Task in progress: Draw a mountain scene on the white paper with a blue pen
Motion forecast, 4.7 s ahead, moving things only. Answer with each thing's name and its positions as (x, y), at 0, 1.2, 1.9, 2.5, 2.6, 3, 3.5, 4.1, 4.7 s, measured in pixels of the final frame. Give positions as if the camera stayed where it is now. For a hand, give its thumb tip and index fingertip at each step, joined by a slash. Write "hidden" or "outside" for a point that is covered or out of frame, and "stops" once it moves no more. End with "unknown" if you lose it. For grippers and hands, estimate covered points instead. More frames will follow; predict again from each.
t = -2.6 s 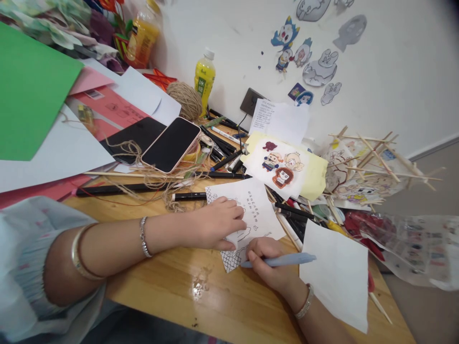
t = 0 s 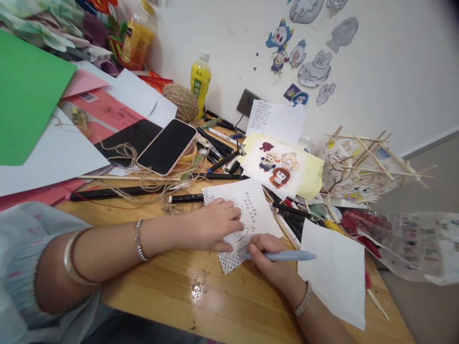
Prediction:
left hand: (229, 251)/(239, 232) (229, 251)/(238, 232) (219, 179)/(214, 159) (226, 234)/(239, 217) (225, 232)/(240, 218) (228, 239)/(242, 223) stops
right hand: (250, 245)/(260, 263) (249, 246)/(259, 263) (248, 242)/(258, 259) (253, 236)/(252, 248) (253, 238)/(251, 242) (247, 242)/(256, 258) (244, 245)/(257, 259) (246, 244)/(258, 257) (245, 247)/(257, 261)

